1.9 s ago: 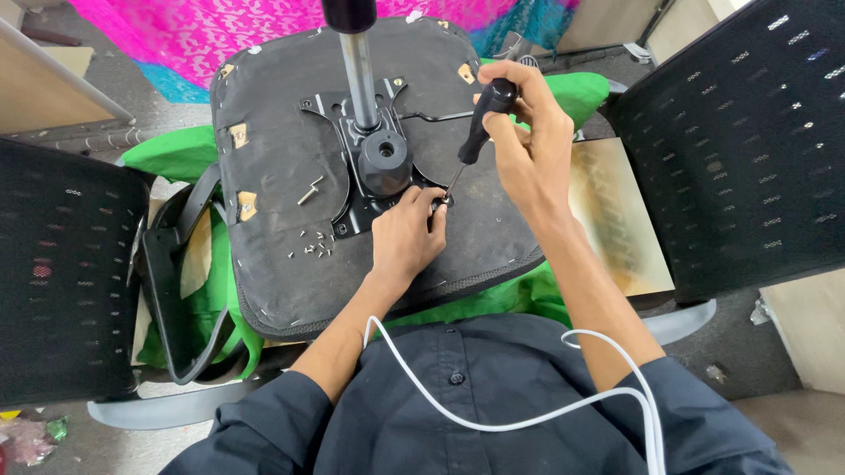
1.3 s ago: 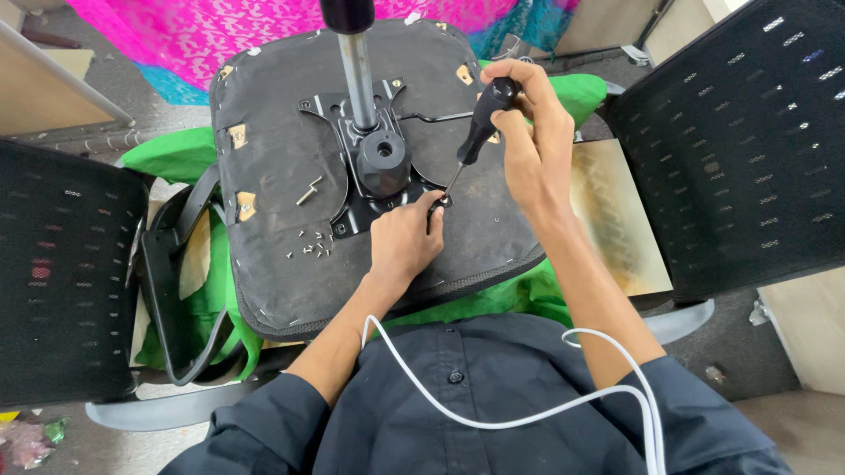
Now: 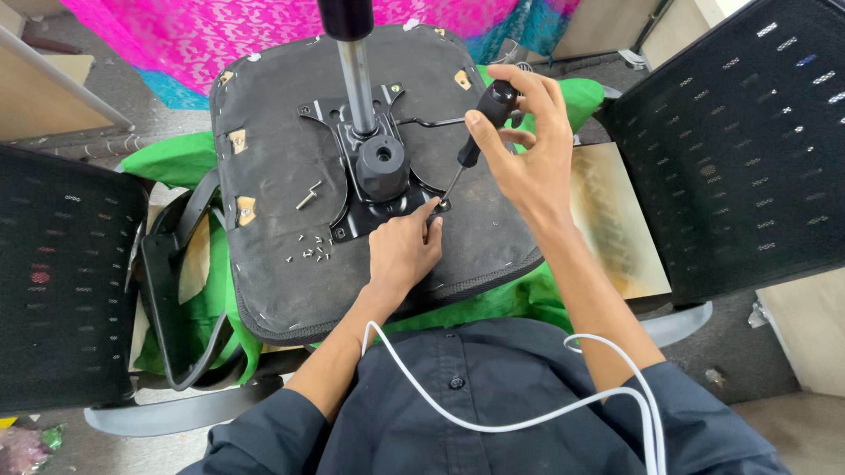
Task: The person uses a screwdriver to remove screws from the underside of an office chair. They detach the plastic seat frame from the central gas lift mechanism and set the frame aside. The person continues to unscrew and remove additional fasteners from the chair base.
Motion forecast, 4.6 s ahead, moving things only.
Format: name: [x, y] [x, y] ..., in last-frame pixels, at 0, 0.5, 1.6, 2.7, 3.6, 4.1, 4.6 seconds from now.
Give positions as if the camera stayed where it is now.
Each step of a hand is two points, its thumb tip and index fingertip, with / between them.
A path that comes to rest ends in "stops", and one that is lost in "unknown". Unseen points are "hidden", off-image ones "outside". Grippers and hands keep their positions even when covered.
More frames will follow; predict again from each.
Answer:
right hand: [474, 122]/[492, 76] [486, 117]/[491, 73] [474, 117]/[483, 70] [474, 119]/[488, 81] [497, 116]/[491, 69] [488, 122]/[478, 78] [482, 119]/[501, 70]

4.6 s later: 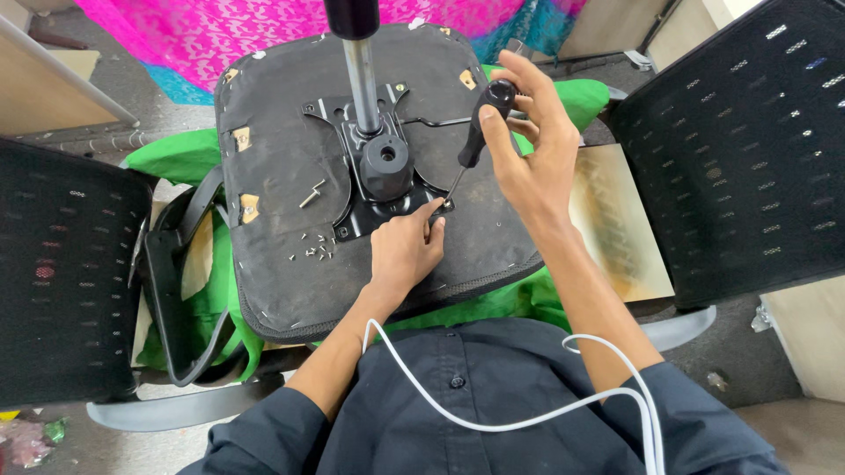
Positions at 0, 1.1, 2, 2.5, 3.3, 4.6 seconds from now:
right hand: [489, 119]/[508, 70] [507, 116]/[500, 79] [493, 106]/[499, 79] [483, 109]/[495, 80] [497, 114]/[511, 65] [488, 111]/[503, 61]

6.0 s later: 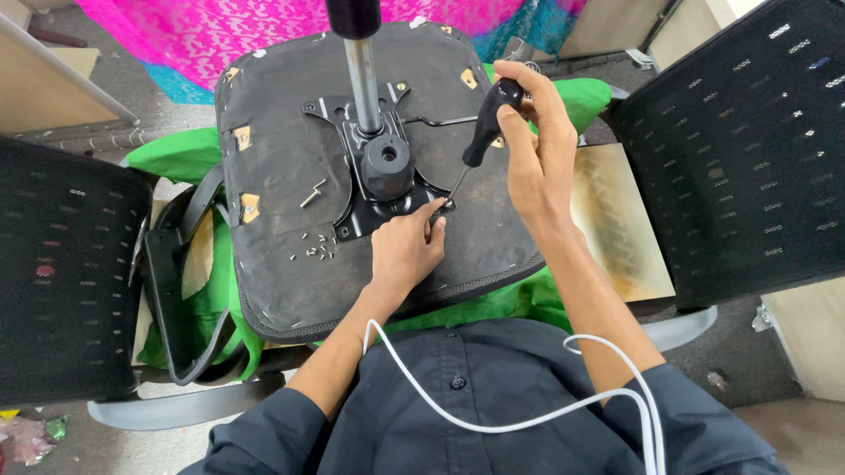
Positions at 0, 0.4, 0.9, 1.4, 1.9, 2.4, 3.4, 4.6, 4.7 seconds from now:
right hand: [502, 110]/[500, 71] [500, 112]/[499, 72] [484, 114]/[492, 71] [480, 118]/[492, 75] stops

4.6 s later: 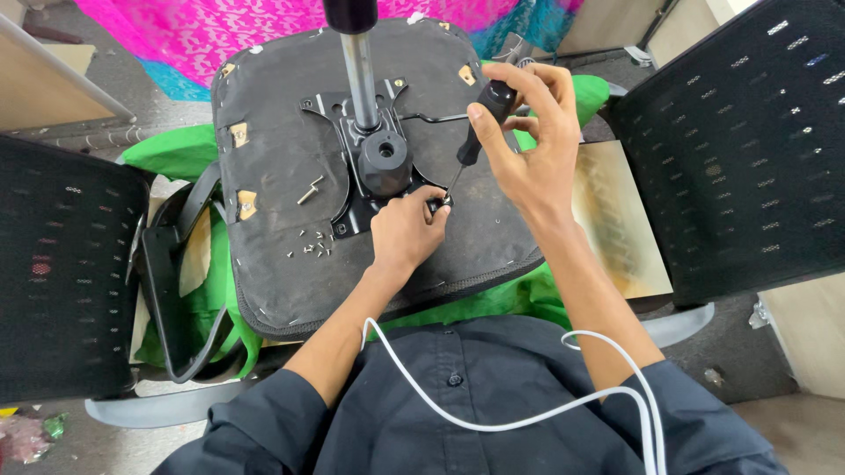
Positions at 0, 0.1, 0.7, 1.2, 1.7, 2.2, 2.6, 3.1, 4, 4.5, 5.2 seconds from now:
right hand: [473, 111]/[487, 71] [477, 112]/[489, 68] [497, 113]/[497, 59] [484, 108]/[497, 58] [494, 102]/[501, 63] [486, 95]/[497, 57] [498, 96]/[498, 59] [505, 101]/[496, 52] [485, 99]/[489, 63] [485, 98]/[488, 65] [487, 96]/[499, 57]

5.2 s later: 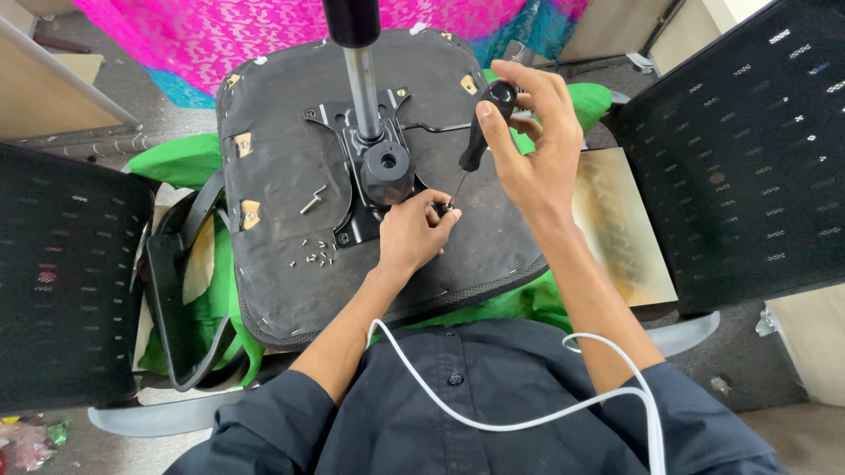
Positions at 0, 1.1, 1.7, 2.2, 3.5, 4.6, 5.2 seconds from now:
right hand: [485, 109]/[496, 72] [485, 112]/[488, 80] [494, 112]/[495, 76] [479, 113]/[485, 80] [496, 118]/[492, 71] [495, 103]/[499, 62] [505, 115]/[502, 77]

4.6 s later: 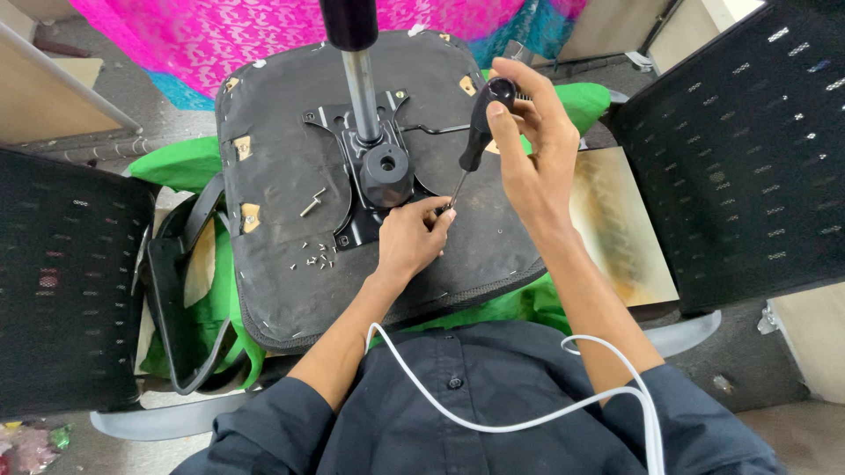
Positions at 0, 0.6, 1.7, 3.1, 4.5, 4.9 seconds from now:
right hand: [494, 104]/[497, 62] [504, 116]/[501, 78] [496, 118]/[490, 83] [501, 112]/[500, 69] [509, 113]/[501, 80] [501, 113]/[498, 75]

